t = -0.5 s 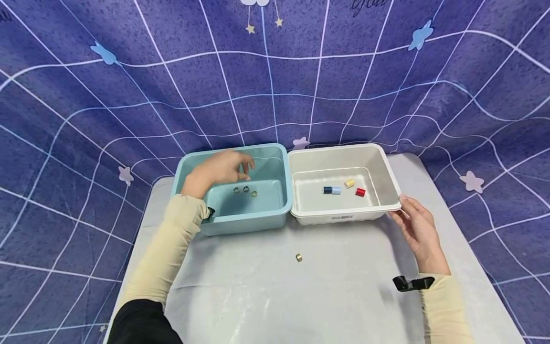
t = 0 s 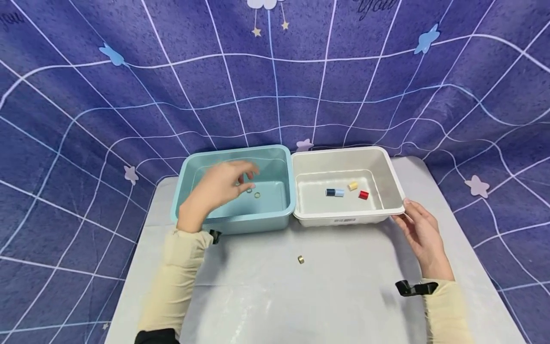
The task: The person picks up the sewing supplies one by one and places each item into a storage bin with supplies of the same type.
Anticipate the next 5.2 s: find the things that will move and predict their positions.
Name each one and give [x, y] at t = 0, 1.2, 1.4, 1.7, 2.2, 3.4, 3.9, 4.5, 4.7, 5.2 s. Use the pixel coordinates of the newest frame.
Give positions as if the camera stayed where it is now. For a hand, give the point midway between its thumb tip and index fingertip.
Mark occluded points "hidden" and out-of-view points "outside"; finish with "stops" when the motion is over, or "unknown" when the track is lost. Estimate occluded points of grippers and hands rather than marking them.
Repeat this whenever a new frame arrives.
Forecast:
gold thimble ring: [301, 259] [301, 259] [301, 259] [301, 259] [301, 259] [301, 258] [300, 261] [292, 257] [286, 255] [270, 244]
left hand: [252, 181] [282, 256] [285, 258] [291, 260] [295, 260] [298, 261] [297, 263] [288, 259] [283, 256] [267, 246]

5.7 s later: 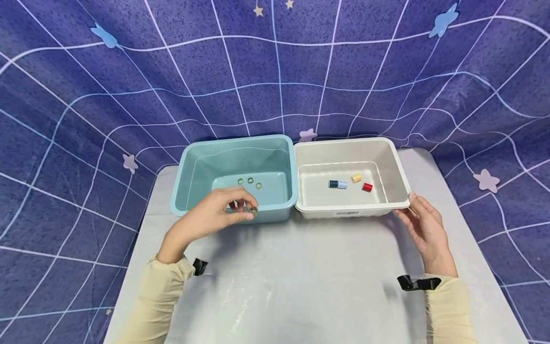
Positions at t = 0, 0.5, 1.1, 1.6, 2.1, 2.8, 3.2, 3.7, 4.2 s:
gold thimble ring: [253, 210] [241, 181] [235, 162] [233, 162] [232, 166] [233, 181] [233, 190] [231, 192] hidden
left hand: [249, 215] [238, 184] [229, 163] [229, 163] [228, 168] [226, 178] [227, 189] stops

